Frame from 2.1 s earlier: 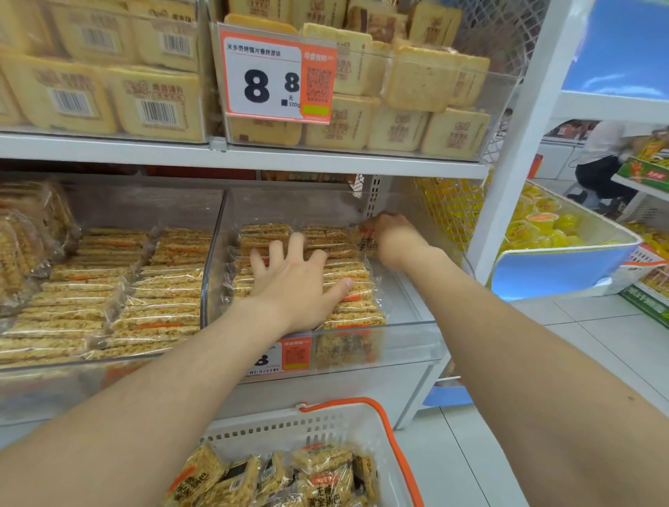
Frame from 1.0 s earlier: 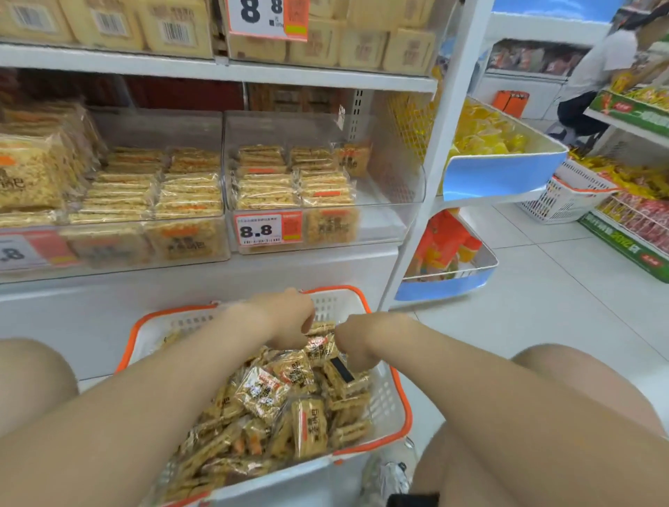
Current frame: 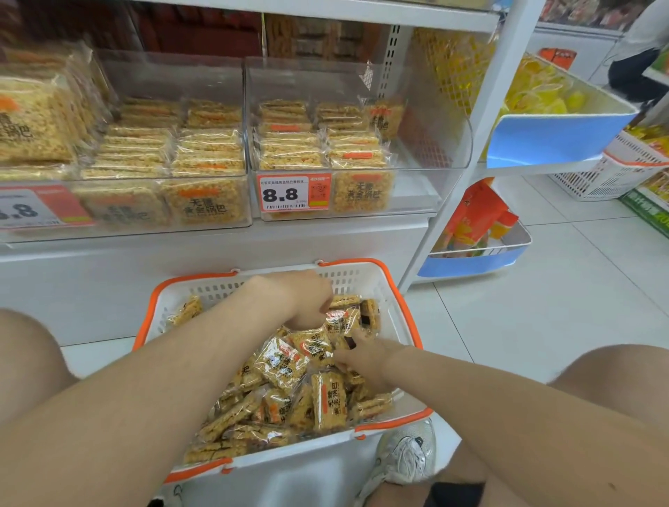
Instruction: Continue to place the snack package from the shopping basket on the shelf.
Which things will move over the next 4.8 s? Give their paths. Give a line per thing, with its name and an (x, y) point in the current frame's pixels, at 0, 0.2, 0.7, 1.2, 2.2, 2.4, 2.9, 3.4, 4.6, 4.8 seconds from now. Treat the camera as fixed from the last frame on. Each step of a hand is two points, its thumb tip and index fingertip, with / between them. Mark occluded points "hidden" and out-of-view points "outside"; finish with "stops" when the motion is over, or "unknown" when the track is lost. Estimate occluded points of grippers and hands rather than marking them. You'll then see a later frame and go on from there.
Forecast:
clear-wrapped rice cracker pack: (350, 343) (337, 323) (319, 267) (336, 239) (389, 82) (388, 100) (378, 116) (381, 112) (386, 120) (386, 120)
left hand: (321, 314)/(314, 315) (311, 302)/(311, 305) (296, 266)/(305, 261) (320, 225)/(326, 219) (347, 141)/(327, 157) (340, 142)/(330, 157) (346, 147)/(335, 149) (344, 146)/(333, 144) (256, 275)/(265, 282) (222, 309)/(239, 314)
right hand: (380, 377)/(348, 367) (350, 332)/(337, 317) (331, 272)/(336, 237) (350, 176)/(330, 191) (406, 88)/(414, 70) (418, 101)/(412, 93) (401, 115)/(395, 100) (390, 113)/(397, 112) (335, 264)/(330, 264) (329, 282)/(324, 283)

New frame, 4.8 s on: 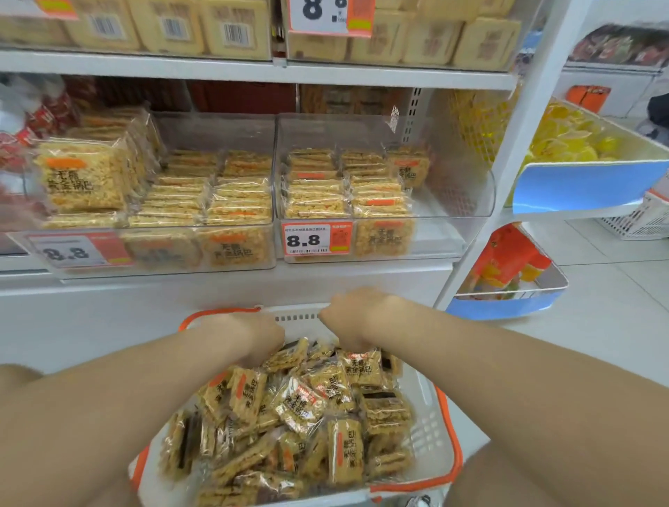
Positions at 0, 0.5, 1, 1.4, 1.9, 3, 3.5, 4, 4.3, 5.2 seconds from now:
clear-wrapped rice cracker pack: (246, 394) (251, 397) (284, 373) (329, 343) (328, 288) (406, 165) (402, 164) (404, 160) (407, 163) (419, 175)
left hand: (242, 347)/(259, 352) (237, 402)/(262, 358) (270, 364)/(277, 355) (338, 324)/(320, 301) (301, 255)/(311, 250) (379, 204)/(372, 172) (379, 206)/(371, 184) (380, 204)/(370, 179) (381, 207)/(360, 216) (315, 352)/(350, 349)
right hand: (348, 326)/(343, 327) (307, 339)/(304, 339) (327, 327)/(328, 331) (335, 318)/(334, 300) (356, 264)/(356, 262) (416, 172)/(419, 152) (419, 168)/(405, 156) (419, 169)/(409, 165) (380, 190)/(398, 207) (373, 299)/(373, 299)

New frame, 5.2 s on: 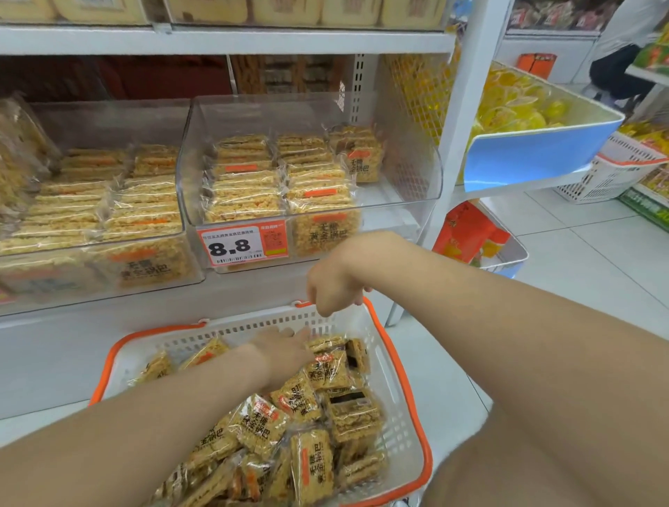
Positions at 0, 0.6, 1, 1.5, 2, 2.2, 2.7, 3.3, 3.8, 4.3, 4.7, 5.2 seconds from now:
clear-wrapped rice cracker pack: (326, 344) (324, 318) (311, 306) (321, 286) (335, 150) (355, 126) (354, 154) (349, 150) (352, 153) (346, 155) (363, 170) (363, 170)
left hand: (270, 364)/(311, 354) (309, 315)/(316, 308) (273, 310)/(279, 309) (275, 261)/(280, 291) (276, 174)/(277, 160) (295, 193)/(295, 186) (307, 194)/(308, 195) (311, 195)/(308, 180) (311, 196)/(310, 176) (308, 195)/(308, 184) (277, 297)/(267, 304) (240, 409)/(267, 405)
right hand: (320, 304)/(324, 301) (335, 299)/(315, 307) (328, 315)/(308, 291) (338, 255)/(336, 270) (367, 103)/(361, 142) (366, 94)/(374, 119) (359, 145)/(347, 129) (364, 152)/(338, 129) (366, 162)/(366, 141) (359, 139)/(346, 134) (315, 289)/(323, 299) (294, 359)/(295, 364)

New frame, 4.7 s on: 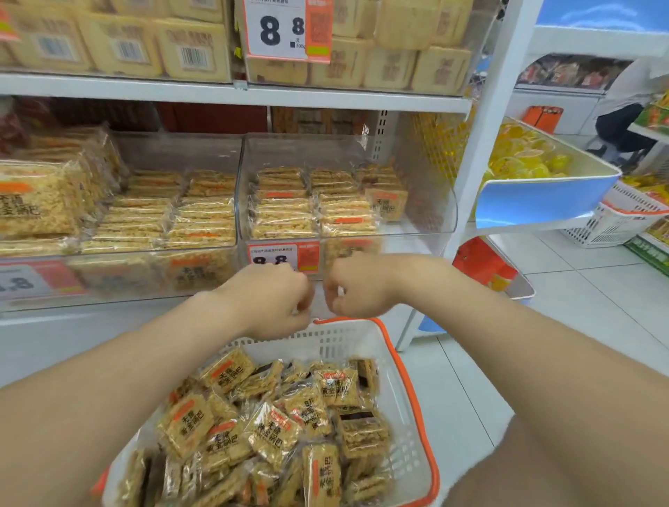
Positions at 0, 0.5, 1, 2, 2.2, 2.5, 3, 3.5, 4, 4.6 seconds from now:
clear-wrapped rice cracker pack: (272, 432) (272, 432) (269, 448) (325, 333) (350, 295) (366, 197) (389, 191) (379, 195) (380, 196) (384, 200)
left hand: (308, 307)/(299, 314) (259, 415)/(283, 414) (241, 433)/(277, 407) (301, 310)/(323, 296) (320, 265)/(334, 252) (331, 215)/(328, 188) (340, 222)/(341, 210) (341, 223)/(345, 212) stops
right hand: (342, 303)/(348, 313) (317, 367)/(318, 371) (315, 371)/(305, 371) (346, 319)/(360, 324) (320, 267)/(357, 275) (372, 162)/(392, 197) (386, 180)/(393, 167) (372, 202)/(371, 180) (398, 203)/(396, 188) (403, 186)/(402, 177)

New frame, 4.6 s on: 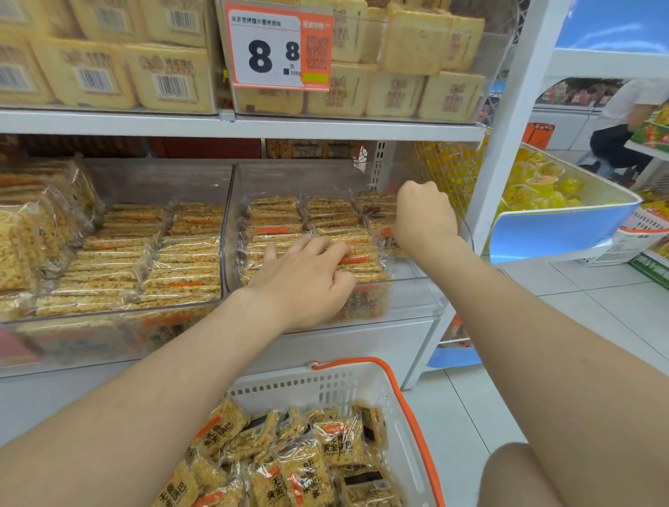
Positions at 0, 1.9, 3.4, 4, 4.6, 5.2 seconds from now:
clear-wrapped rice cracker pack: hidden outside (331, 301) (385, 208) (387, 232) (388, 240)
left hand: (343, 268)/(348, 251) outside (288, 285)/(304, 261) (332, 245)/(330, 217) (352, 266)/(347, 282) (354, 269)/(355, 263)
right hand: (409, 220)/(408, 210) (368, 445)/(387, 451) (349, 288)/(346, 247) (406, 196)/(398, 186) (407, 224)/(390, 210) (404, 237)/(390, 224)

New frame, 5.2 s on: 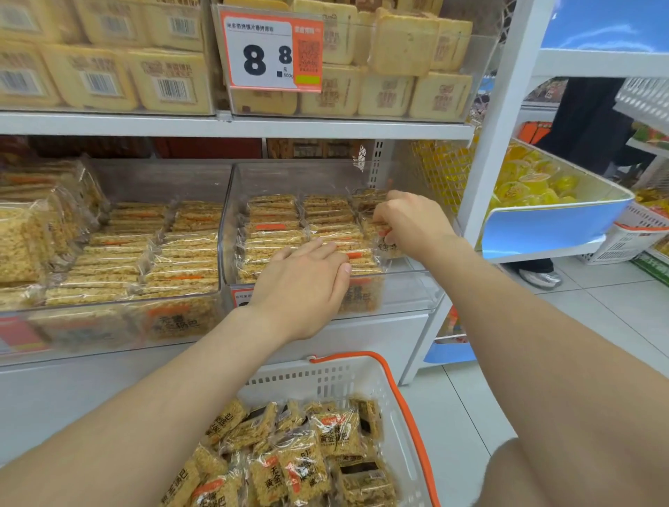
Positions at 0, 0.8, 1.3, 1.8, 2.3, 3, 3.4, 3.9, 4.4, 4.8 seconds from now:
clear-wrapped rice cracker pack: (302, 468) (302, 468) (302, 468) (311, 490) (342, 413) (339, 359) (368, 262) (393, 232) (394, 228) (384, 235)
left hand: (346, 262)/(348, 257) (338, 332)/(322, 344) (279, 446)/(321, 421) (295, 480)/(303, 460) (348, 392)/(334, 376) (295, 315)/(304, 349) (303, 251)/(308, 235) (337, 268)/(321, 281) (344, 265)/(338, 244) (344, 264)/(327, 254)
right hand: (398, 234)/(385, 220) (378, 336)/(380, 344) (348, 414)/(341, 404) (334, 389)/(313, 385) (351, 391)/(334, 360) (360, 359)/(349, 317) (355, 251)/(361, 247) (406, 214)/(406, 202) (430, 211)/(397, 186) (412, 220)/(381, 200)

